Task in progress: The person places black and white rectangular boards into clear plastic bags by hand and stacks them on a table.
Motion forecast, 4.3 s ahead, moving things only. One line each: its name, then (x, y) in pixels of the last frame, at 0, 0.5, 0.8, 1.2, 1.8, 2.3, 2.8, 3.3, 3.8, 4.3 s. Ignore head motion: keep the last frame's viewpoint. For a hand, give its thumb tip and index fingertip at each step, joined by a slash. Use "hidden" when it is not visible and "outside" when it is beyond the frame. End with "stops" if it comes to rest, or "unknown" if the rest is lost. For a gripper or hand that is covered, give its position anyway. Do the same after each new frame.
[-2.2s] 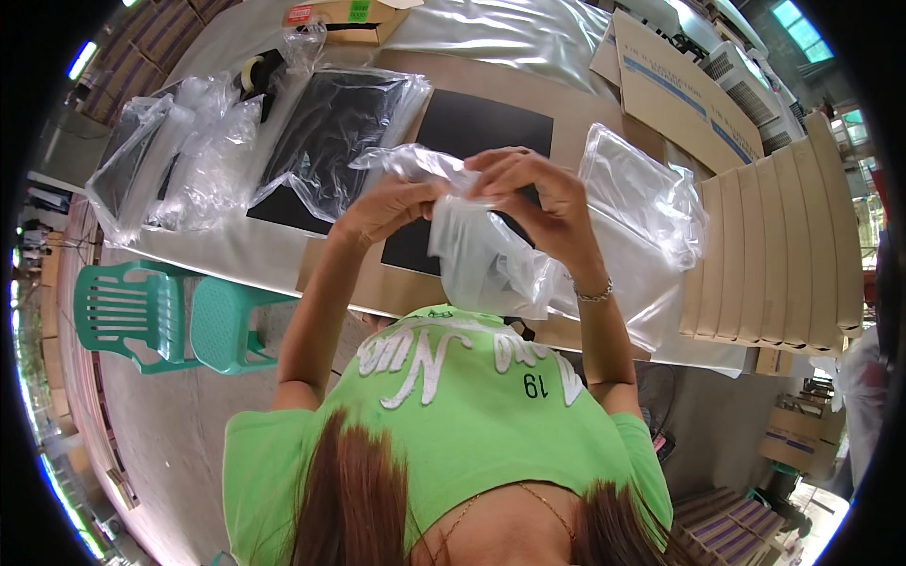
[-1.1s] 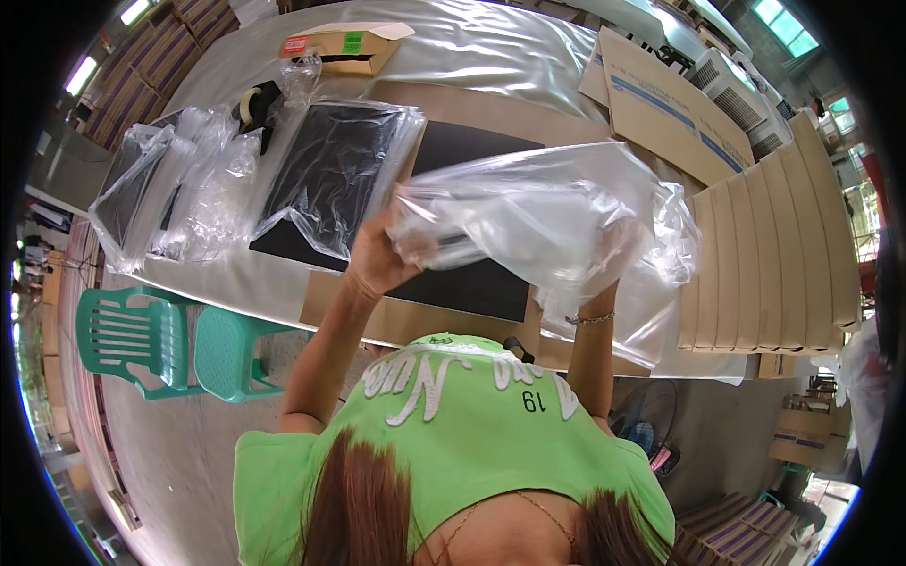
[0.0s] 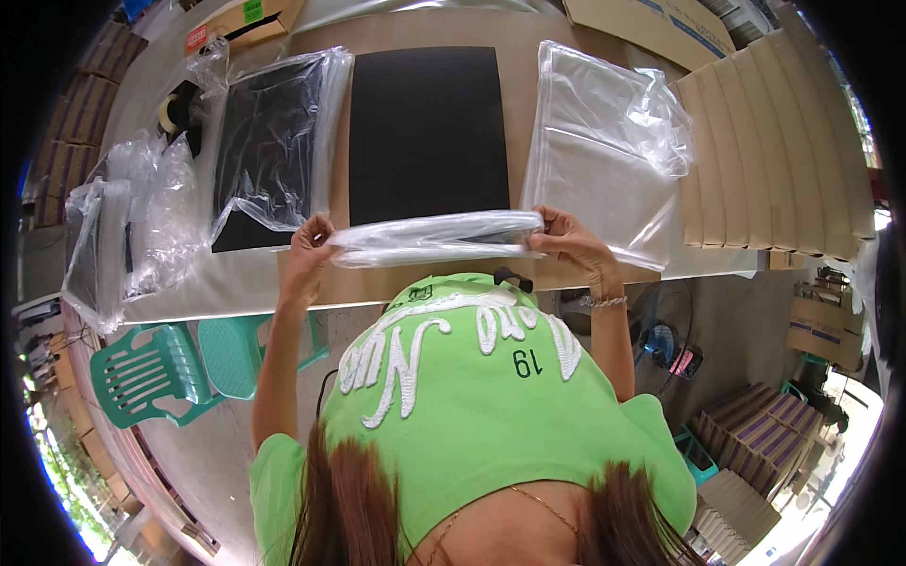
clear plastic bag: (436, 238) (438, 271) (439, 265) (435, 262) (424, 248) (428, 203) (473, 438) (443, 458) (444, 396) (437, 393)
black and white board: (429, 141) (429, 141) (429, 141) (413, 152) (409, 154) (409, 202) (422, 376) (366, 357) (360, 367) (404, 369)
left hand: (344, 244)/(331, 240) (344, 294)/(349, 234) (352, 300)/(350, 242) (344, 288)/(341, 238) (313, 267)/(315, 227) (148, 248)/(125, 198) (232, 491)/(232, 466) (227, 469)/(211, 456) (256, 431)/(250, 407) (280, 368)/(281, 335)
right hand: (531, 235)/(529, 222) (533, 262)/(519, 218) (526, 263)/(514, 218) (529, 260)/(510, 225) (528, 245)/(513, 204) (757, 207)/(773, 165) (670, 389)/(675, 329) (666, 385)/(644, 361) (633, 338)/(622, 321) (604, 366)/(591, 355)

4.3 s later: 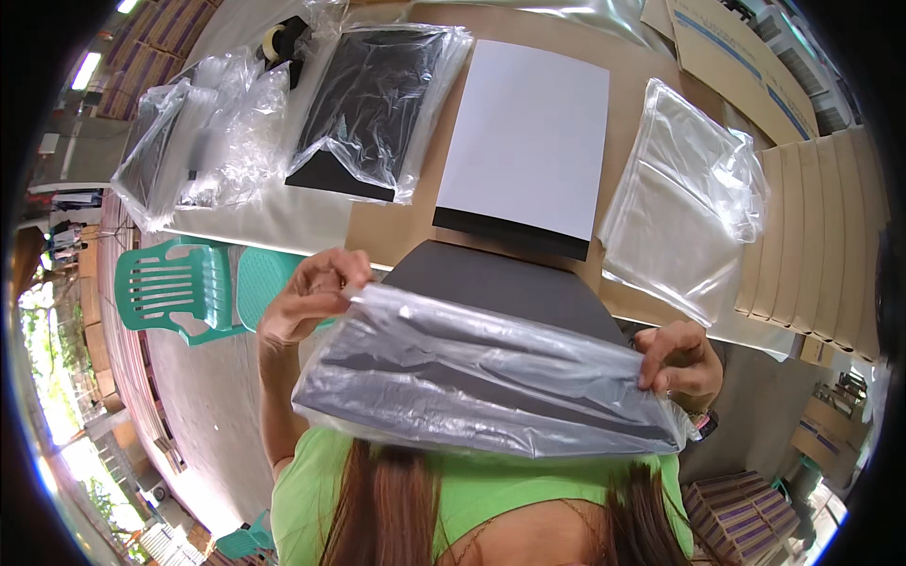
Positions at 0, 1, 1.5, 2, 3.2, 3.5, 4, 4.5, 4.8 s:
clear plastic bag: (488, 379) (490, 336) (492, 330) (500, 315) (374, 108) stops
black and white board: (493, 340) (490, 331) (492, 327) (500, 312) (374, 108) stops
left hand: (340, 310)/(354, 278) (403, 244)/(406, 214) (421, 248)/(426, 231) (434, 258)/(441, 237) (298, 144)/(291, 130) (309, 143)/(299, 129) (434, 109)/(426, 89) (493, 122)/(489, 100) (461, 131)/(461, 109)
right hand: (657, 391)/(647, 378) (586, 273)/(584, 252) (582, 278)/(583, 266) (586, 286)/(589, 263) (594, 245)/(587, 235) (595, 243)/(593, 235) (649, 202)/(652, 200) (666, 209)/(665, 212) (666, 203)/(672, 205)

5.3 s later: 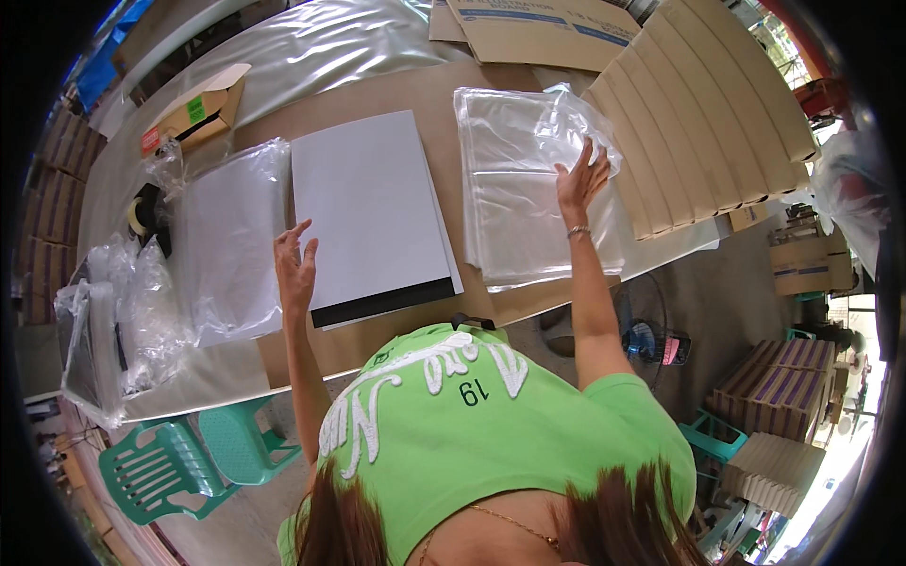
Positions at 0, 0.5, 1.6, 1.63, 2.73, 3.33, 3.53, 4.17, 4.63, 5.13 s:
clear plastic bag: (545, 170) (509, 197) (467, 204) (468, 211) (480, 248) (423, 294) (432, 295) (433, 299) stops
left hand: (314, 239)/(309, 221) (419, 243)/(417, 208) (455, 272)/(441, 239) (449, 276)/(443, 251) (367, 241)/(384, 246) (393, 244)/(396, 240) (404, 257)/(393, 235) (402, 263)/(393, 226) (410, 274)/(394, 233) (413, 268)/(408, 224)
right hand: (561, 165)/(582, 146) (477, 164)/(461, 176) (472, 143)/(475, 119) (485, 139)/(489, 117) (584, 185)/(583, 191) (417, 259)/(396, 215) (425, 250)/(401, 203) (423, 265)/(402, 231) (423, 271)/(402, 236) (428, 266)/(408, 229)

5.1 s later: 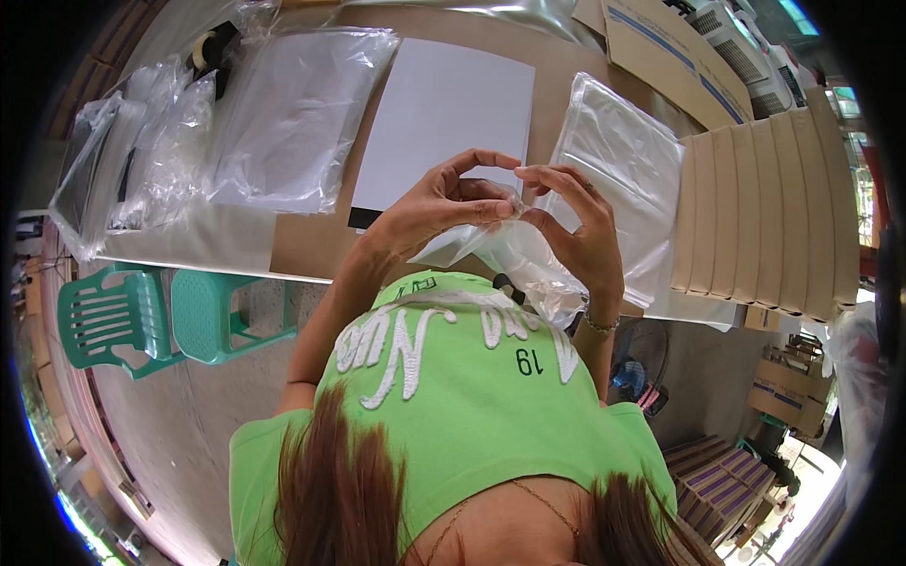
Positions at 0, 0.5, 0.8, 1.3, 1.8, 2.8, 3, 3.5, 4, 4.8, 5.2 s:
clear plastic bag: (510, 255) (523, 265) (514, 252) (515, 259) (520, 215) (563, 237) (523, 197) (530, 200) (452, 164) (433, 243) (463, 249)
black and white board: (447, 122) (447, 122) (447, 122) (447, 122) (447, 122) (447, 122) (447, 122) (447, 122) (447, 122) (447, 122) (460, 145)
left hand: (511, 212)/(515, 167) (513, 223)/(520, 174) (498, 210)/(509, 172) (493, 206)/(501, 170) (428, 134)/(419, 110) (442, 174)/(469, 187) (385, 127)/(417, 125) (382, 168)/(422, 168) (312, 148)/(343, 132) (346, 254)/(352, 193) (371, 259)/(384, 222)
right hand: (520, 217)/(522, 171) (517, 224)/(518, 194) (531, 230)/(542, 216) (502, 220)/(507, 197) (575, 185)/(579, 178) (656, 231)/(634, 213) (622, 213)/(593, 195) (678, 224)/(666, 195) (594, 198)/(569, 196) (505, 255)/(515, 215) (549, 255)/(556, 223)

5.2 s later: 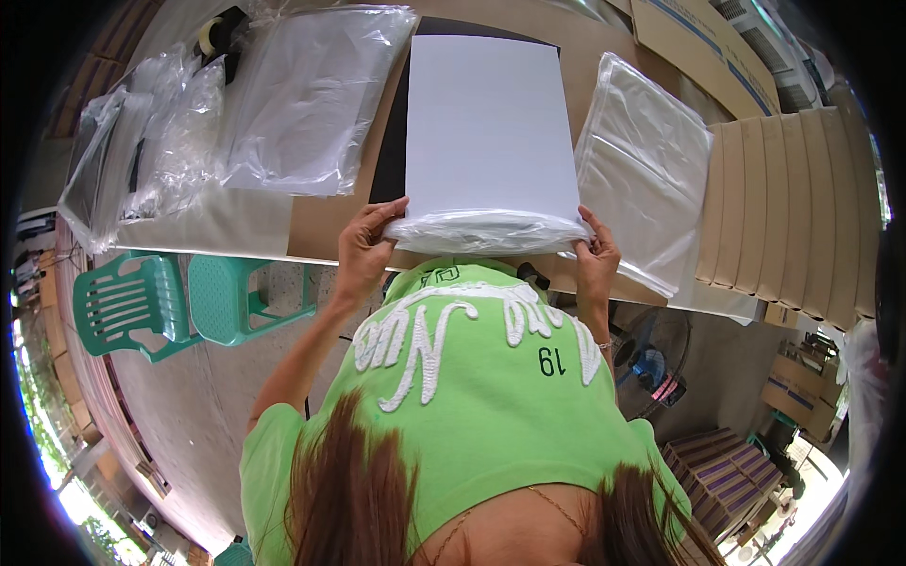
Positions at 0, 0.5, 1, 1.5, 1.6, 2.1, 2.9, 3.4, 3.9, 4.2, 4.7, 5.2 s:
clear plastic bag: (487, 232) (498, 184) (540, 67) (570, 77) (574, 83) (503, 152) (481, 300) (478, 298) (464, 302) (462, 285) (357, 58) (313, 98)
black and white board: (488, 130) (491, 111) (512, 119) (526, 129) (535, 112) (495, 146) (481, 300) (478, 298) (468, 302) (464, 285) (358, 53) (313, 98)
left hand: (392, 243)/(405, 205) (354, 171)/(382, 139) (273, 53)/outside (282, 39)/outside (294, 51)/(352, 12) (373, 122)/(379, 112) (376, 173)/(386, 164) (382, 171)/(392, 163) (379, 193)/(380, 170) (378, 184)/(382, 165) (270, 146)/(264, 128) (243, 149)/(235, 136)
right hand: (575, 240)/(583, 208) (644, 197)/(643, 169) (741, 121)/(753, 96) (754, 145)/(747, 97) (739, 144)/(728, 101) (599, 162)/(594, 153) (568, 207)/(563, 197) (564, 202)/(554, 190) (544, 218)/(543, 205) (534, 216)/(535, 203) (506, 198)/(504, 187) (518, 197)/(513, 190)

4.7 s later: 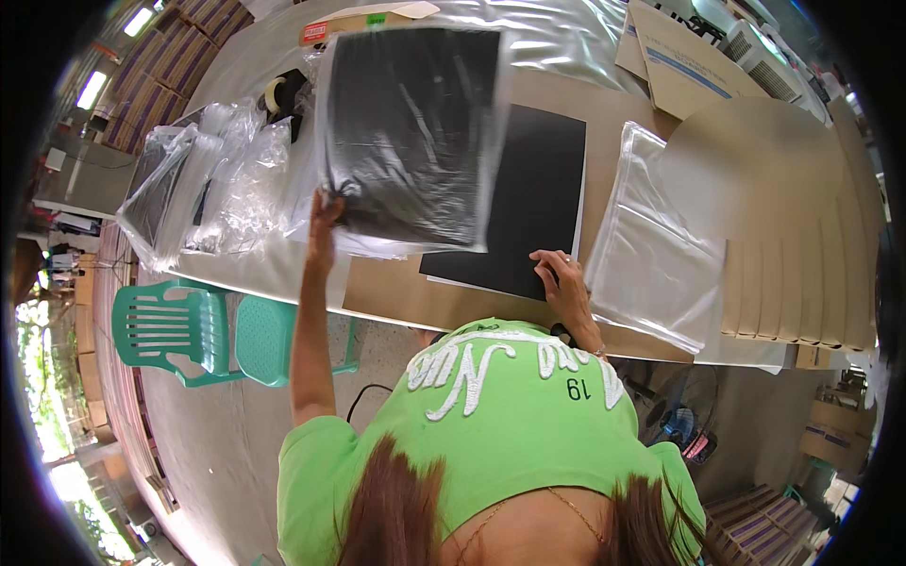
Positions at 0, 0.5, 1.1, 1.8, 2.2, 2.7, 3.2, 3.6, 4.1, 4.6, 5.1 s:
clear plastic bag: (411, 139) (369, 169) (380, 170) stops
black and white board: (411, 134) (369, 169) (380, 170) stops
clear plastic bag: (654, 248) (654, 248) (654, 248) (654, 248) (662, 242) (599, 240) (596, 234) (608, 236) (585, 268) (573, 276) (561, 276)
left hand: (331, 210)/(325, 192) (303, 208)/(296, 195) (401, 164)/(388, 146) (473, 180)/(469, 162) (534, 218)/(538, 200) (532, 209)/(577, 245) (552, 231)/(552, 226) (554, 234)/(560, 234) (552, 237)/(555, 241) (521, 235)/(522, 237) (535, 210)/(546, 205)
right hand: (540, 267)/(538, 257) (550, 266)/(546, 260) (637, 265)/(640, 263) (632, 249)/(642, 253) (648, 240)/(644, 252) (623, 194)/(623, 179) (630, 196)/(643, 156) (638, 202)/(652, 162) (611, 226)/(614, 194) (613, 263)/(612, 252) (575, 214)/(570, 219)

